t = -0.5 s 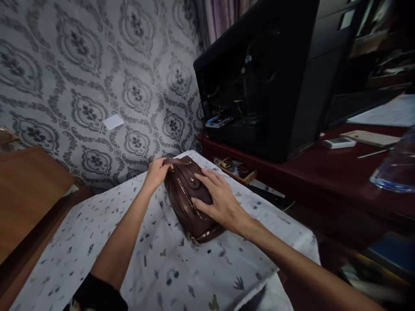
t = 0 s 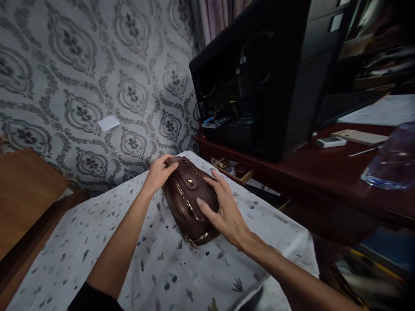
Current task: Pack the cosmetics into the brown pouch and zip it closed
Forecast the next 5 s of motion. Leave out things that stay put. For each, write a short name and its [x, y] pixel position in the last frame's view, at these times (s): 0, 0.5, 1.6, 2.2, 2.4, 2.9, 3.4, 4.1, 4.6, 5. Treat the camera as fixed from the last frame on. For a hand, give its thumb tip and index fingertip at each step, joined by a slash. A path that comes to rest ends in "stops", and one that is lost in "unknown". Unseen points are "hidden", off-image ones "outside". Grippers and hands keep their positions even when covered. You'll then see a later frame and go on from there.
left hand: [178, 163]/[178, 162] [185, 157]/[183, 164] unknown
right hand: [199, 198]/[201, 178] [200, 200]/[201, 182] [193, 207]/[188, 192] [201, 208]/[199, 193] [202, 209]/[199, 194] [201, 209]/[198, 193] [202, 214]/[200, 192] [205, 214]/[205, 189] [205, 211]/[212, 186] [207, 211]/[211, 185]

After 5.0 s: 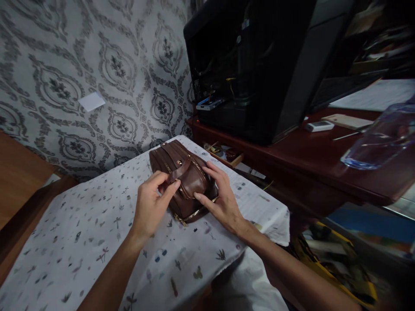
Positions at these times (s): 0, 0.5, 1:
left hand: [178, 181]/[171, 193] [177, 179]/[176, 186] [180, 182]/[180, 186]
right hand: [197, 192]/[202, 167] [191, 151]/[186, 155] [197, 160]/[201, 173]

